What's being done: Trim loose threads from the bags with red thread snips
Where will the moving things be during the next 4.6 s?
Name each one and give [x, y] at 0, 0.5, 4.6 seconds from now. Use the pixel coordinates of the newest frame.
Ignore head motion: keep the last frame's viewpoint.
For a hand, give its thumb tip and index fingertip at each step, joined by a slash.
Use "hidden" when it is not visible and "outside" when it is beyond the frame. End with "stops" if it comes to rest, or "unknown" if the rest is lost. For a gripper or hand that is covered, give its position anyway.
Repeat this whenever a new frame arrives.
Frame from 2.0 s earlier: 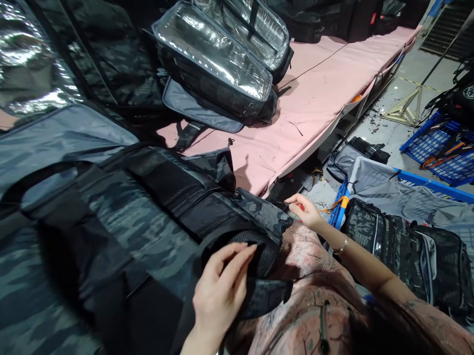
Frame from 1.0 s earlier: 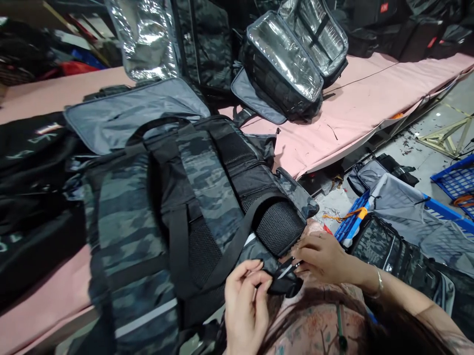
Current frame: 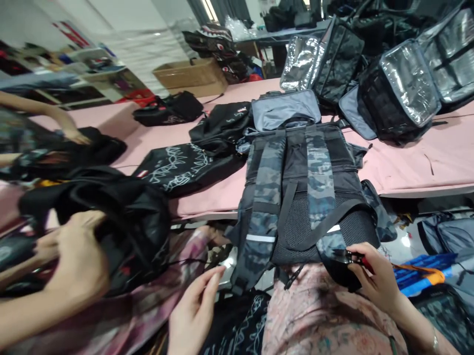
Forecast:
black and camouflage backpack: [300, 187] [294, 188] [292, 168]
red thread snips: [357, 259] [350, 251] hidden
left hand: [226, 278]/[227, 270] [237, 285]/[235, 293] [302, 130]/[301, 130]
right hand: [352, 263]/[348, 252] [342, 260]/[339, 239] unknown

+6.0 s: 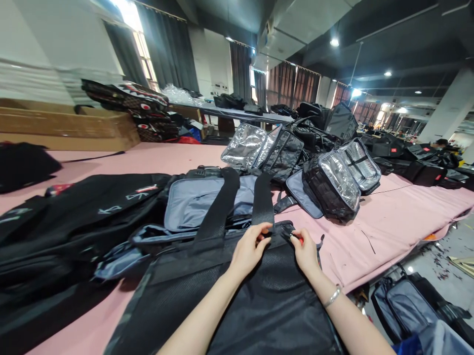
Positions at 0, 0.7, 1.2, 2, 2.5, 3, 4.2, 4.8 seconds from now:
black and camouflage backpack: [241, 301] [233, 304] [240, 300] [238, 301] [237, 302] [231, 293] stops
red thread snips: [296, 237] [298, 239] [294, 238] [285, 240] [290, 241] [293, 238] [251, 229] [251, 230]
left hand: [267, 237]/[270, 232] [270, 236]/[271, 240] [272, 237]/[275, 232] [272, 232]/[273, 236] [256, 219]/[259, 227] [239, 218]/[237, 224] [230, 236]/[235, 239] [231, 233]/[236, 234]
right hand: [294, 238]/[292, 236] [296, 239]/[294, 236] [296, 241]/[293, 239] [291, 244]/[287, 240] [293, 241]/[289, 238] [293, 240]/[291, 237] [245, 229]/[246, 237] [244, 229]/[247, 237]

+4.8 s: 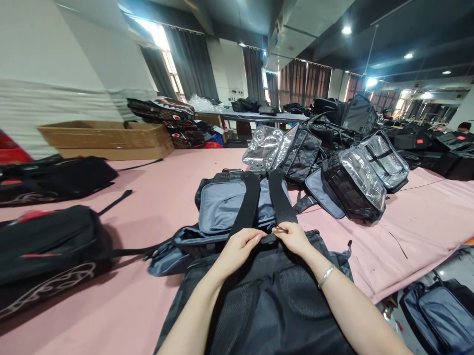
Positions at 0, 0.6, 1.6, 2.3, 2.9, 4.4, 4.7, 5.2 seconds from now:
red thread snips: [278, 231] [278, 238] [283, 235] [267, 247] [285, 236] [281, 240] stops
left hand: [261, 236]/[265, 235] [256, 235]/[260, 233] [260, 235]/[261, 232] [266, 238]/[268, 235] [267, 237]/[264, 232] [261, 243]/[265, 249] [268, 249]/[270, 252] [264, 240]/[266, 244]
right hand: [272, 230]/[275, 238] [278, 243]/[279, 240] [279, 233]/[278, 235] [273, 239]/[262, 240] [283, 227]/[276, 226] [274, 242]/[272, 244] stops

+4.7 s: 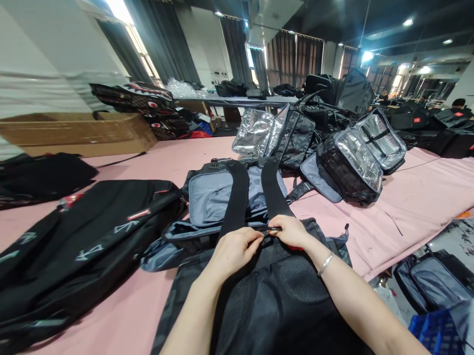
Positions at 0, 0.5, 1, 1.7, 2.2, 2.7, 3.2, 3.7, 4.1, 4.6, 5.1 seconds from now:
red thread snips: [275, 230] [274, 228] [281, 222] [276, 230] [275, 231] [275, 231] [275, 225] [259, 236] [273, 226] [275, 226] [269, 224]
left hand: [262, 239]/[265, 241] [256, 230]/[260, 234] unknown
right hand: [269, 232]/[266, 232] [268, 230]/[266, 231] [271, 225]/[273, 223] [271, 233]/[278, 233] [271, 234]/[278, 234] [271, 233]/[278, 234] [265, 231]/[268, 227] [269, 233]/[262, 232] [272, 228]/[268, 232] [274, 225]/[267, 225] [273, 225]/[272, 224]

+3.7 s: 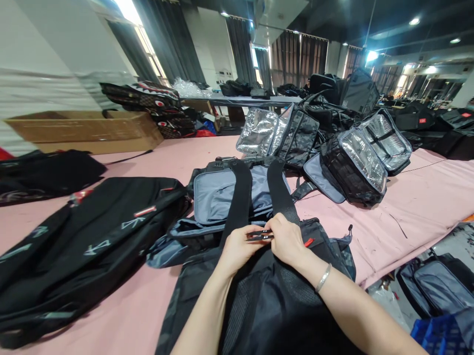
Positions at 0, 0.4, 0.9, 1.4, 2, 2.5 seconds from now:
red thread snips: [263, 236] [277, 226] [279, 225] [273, 223] [275, 225] [287, 219]
left hand: [270, 241]/[268, 234] [272, 237]/[268, 232] [266, 230]/[265, 231] [256, 224]/[257, 230] [250, 220]/[251, 228] [227, 220]/[225, 215]
right hand: [273, 232]/[266, 231] [276, 228]/[272, 231] [278, 225]/[271, 224] [278, 224]/[277, 223] [276, 224]/[275, 226] [281, 219]/[280, 218]

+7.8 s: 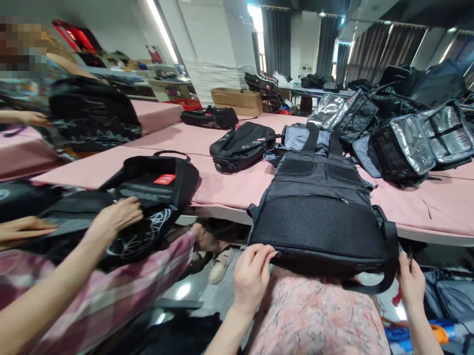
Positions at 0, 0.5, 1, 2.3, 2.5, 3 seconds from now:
red thread snips: [407, 271] [408, 275] [409, 275] [304, 282] stops
left hand: [270, 253]/[273, 251] [279, 263]/[269, 270] [277, 264]/[264, 280] [276, 264]/[276, 267] stops
right hand: [402, 254]/[396, 260] [402, 260]/[396, 263] [403, 260]/[398, 267] [301, 263]/[295, 289] [299, 258]/[293, 285] [299, 257]/[292, 284]

